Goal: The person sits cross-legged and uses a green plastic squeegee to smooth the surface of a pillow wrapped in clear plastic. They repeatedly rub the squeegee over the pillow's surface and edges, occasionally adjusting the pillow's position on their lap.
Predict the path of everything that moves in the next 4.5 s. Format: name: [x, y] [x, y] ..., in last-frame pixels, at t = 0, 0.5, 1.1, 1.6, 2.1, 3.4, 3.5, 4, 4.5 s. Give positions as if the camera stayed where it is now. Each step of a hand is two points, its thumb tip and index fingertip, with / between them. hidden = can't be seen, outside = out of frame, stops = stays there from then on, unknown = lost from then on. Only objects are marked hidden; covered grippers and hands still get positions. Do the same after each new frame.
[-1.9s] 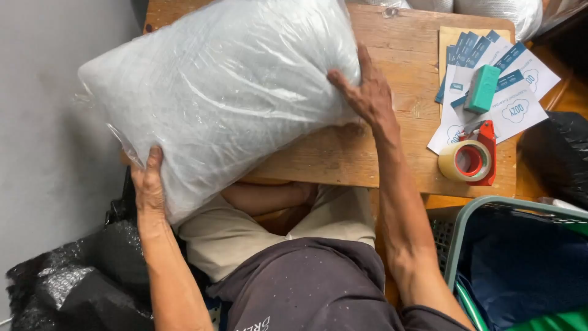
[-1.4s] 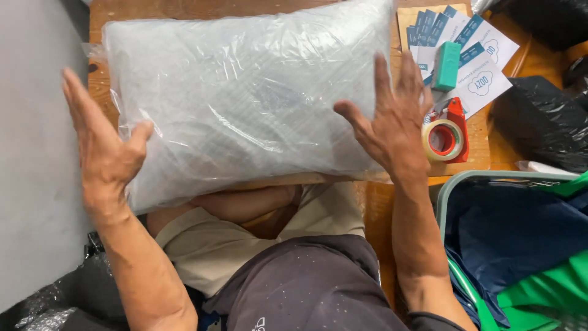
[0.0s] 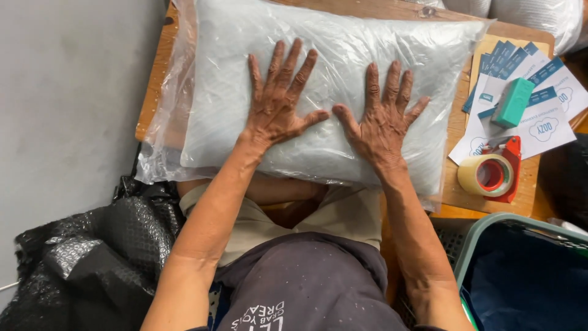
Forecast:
green plastic squeegee: [514, 102] [514, 102] [514, 102] [514, 102] [514, 102] [515, 101] [518, 96] outside [470, 50]
red tape dispenser with tape roll: [491, 172] [491, 172] [491, 172] [506, 170] [532, 173] stops
left hand: [332, 116]/[313, 54] [249, 105]/[205, 72] [368, 103]/[364, 42] [372, 98]/[365, 39] [372, 96]/[362, 38] [367, 101]/[358, 43] [365, 103]/[356, 46] [365, 119]/[353, 59] [363, 115]/[348, 58]
right hand: [336, 106]/[373, 64] [419, 137]/[455, 113] [502, 107]/[538, 102] [479, 176]/[534, 155] [516, 196]/[561, 146] [511, 98]/[536, 98] [498, 99]/[534, 97] outside [472, 67]/[464, 55]

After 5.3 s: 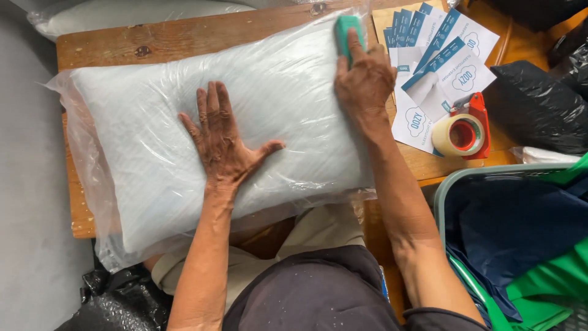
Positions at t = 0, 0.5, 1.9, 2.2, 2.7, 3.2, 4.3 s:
white pillow in clear plastic: [228, 129] [235, 131] [244, 135] [242, 132] [255, 131] [241, 128] [243, 131]
green plastic squeegee: [349, 39] [383, 160] [246, 98] [327, 37] [262, 100] [365, 81] [352, 122]
left hand: [285, 144]/[218, 86] [287, 141]/[229, 85] [203, 135]/[179, 83] [224, 133]/[190, 85] [221, 147]/[195, 62] [252, 151]/[210, 84] [259, 150]/[209, 81]
right hand: [341, 55]/[354, 26] [386, 171]/[389, 179] [258, 116]/[241, 94] [338, 67]/[326, 30] [261, 122]/[257, 96] [360, 94]/[372, 65] [344, 144]/[352, 112]

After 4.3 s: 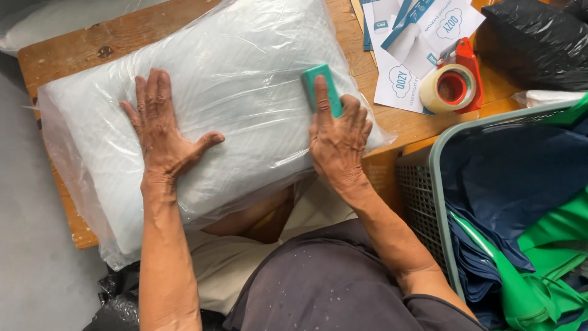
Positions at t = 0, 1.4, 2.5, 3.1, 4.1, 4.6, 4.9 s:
white pillow in clear plastic: [210, 118] [211, 117] [213, 111] [218, 104] [204, 106] [197, 113] [200, 117]
green plastic squeegee: [322, 90] [230, 177] [391, 98] [353, 56] hidden hidden hidden
left hand: [229, 136]/[163, 71] [208, 111]/[158, 59] [215, 121]/[157, 64] [221, 124]/[159, 66] [225, 138]/[156, 72] [228, 139]/[158, 78] [227, 140]/[154, 79]
right hand: [319, 115]/[319, 80] [237, 185]/[220, 184] [380, 116]/[407, 83] [352, 67]/[362, 38] unknown

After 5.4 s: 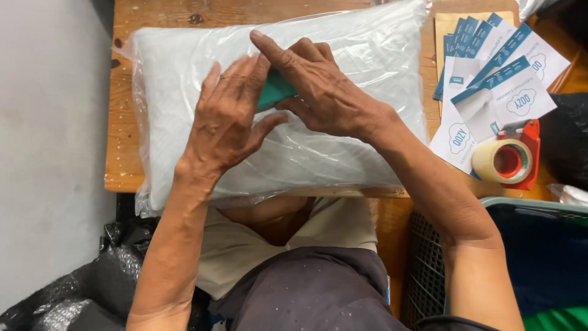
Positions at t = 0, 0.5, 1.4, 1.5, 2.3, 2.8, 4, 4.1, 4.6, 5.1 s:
white pillow in clear plastic: [283, 106] [277, 106] [277, 108] [277, 110] [280, 111] [278, 113] stops
green plastic squeegee: [274, 90] [314, 81] [206, 84] [306, 107] [126, 138] [214, 119] [135, 168] [120, 181] [259, 159] [187, 202]
left hand: [291, 116]/[266, 56] [322, 96]/[301, 56] [222, 98]/[180, 75] [303, 116]/[290, 88] [148, 135]/[104, 129] [231, 126]/[198, 108] [142, 167]/[112, 162] [133, 178]/[101, 176] [273, 161]/[245, 158] [211, 201]/[163, 201]
right hand: [281, 93]/[263, 36] [319, 62]/[314, 30] [322, 66]/[318, 37] [324, 67]/[319, 38] [322, 70]/[321, 40] [321, 71]/[320, 40] [318, 73]/[315, 37] [320, 71]/[317, 35] [322, 70]/[319, 35] [325, 65]/[324, 32]

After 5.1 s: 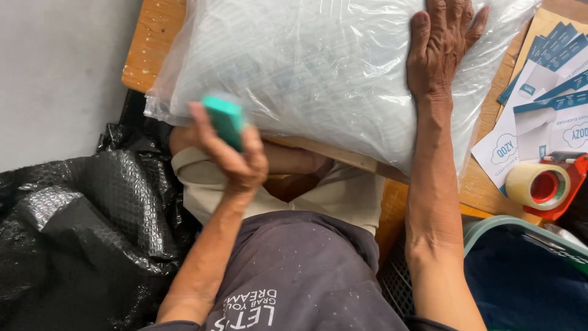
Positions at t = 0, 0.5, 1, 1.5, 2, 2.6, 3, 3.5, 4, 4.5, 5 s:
white pillow in clear plastic: [338, 57] [334, 61] [333, 59] [341, 58] [338, 50] [343, 47] [347, 51] [349, 48] [344, 53] [343, 43] [347, 51]
green plastic squeegee: [224, 120] [216, 110] [322, 72] [157, 68] [410, 7] outside outside outside outside outside outside
left hand: [248, 128]/[200, 110] [235, 117]/[198, 104] [327, 87]/[304, 64] [175, 67]/[135, 46] [393, 21]/outside outside outside outside outside outside outside
right hand: [423, 14]/outside [421, 17]/outside [422, 17]/outside [418, 18]/outside [422, 19]/outside [421, 24]/outside [417, 26]/outside stops

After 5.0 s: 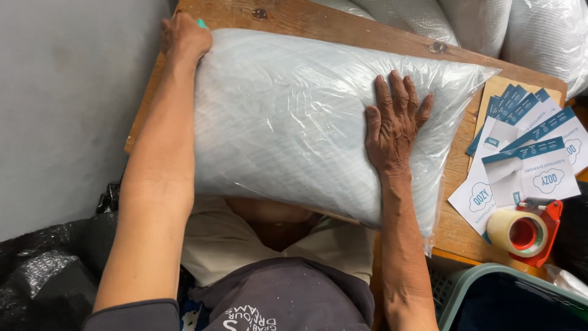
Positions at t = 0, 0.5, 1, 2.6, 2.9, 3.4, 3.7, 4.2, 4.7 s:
white pillow in clear plastic: [317, 124] [311, 125] [310, 112] [226, 141] [256, 124] [252, 124] [224, 132] [284, 123] [302, 130]
green plastic squeegee: [200, 25] [198, 37] [196, 17] [186, 192] [135, 138] [126, 180] [121, 201] [232, 210] [342, 219]
left hand: [201, 28]/[189, 25] [202, 41]/[190, 19] [195, 14]/[196, 22] [196, 206]/[145, 175] [164, 182]/[167, 178] [140, 174]/[154, 172] [94, 209]/[131, 175] [155, 162]/[158, 161] [184, 135]/[163, 142]
right hand: [371, 107]/[378, 78] [373, 105]/[380, 77] [375, 104]/[381, 75] [193, 200]/[171, 176] [138, 144]/[130, 118] unknown

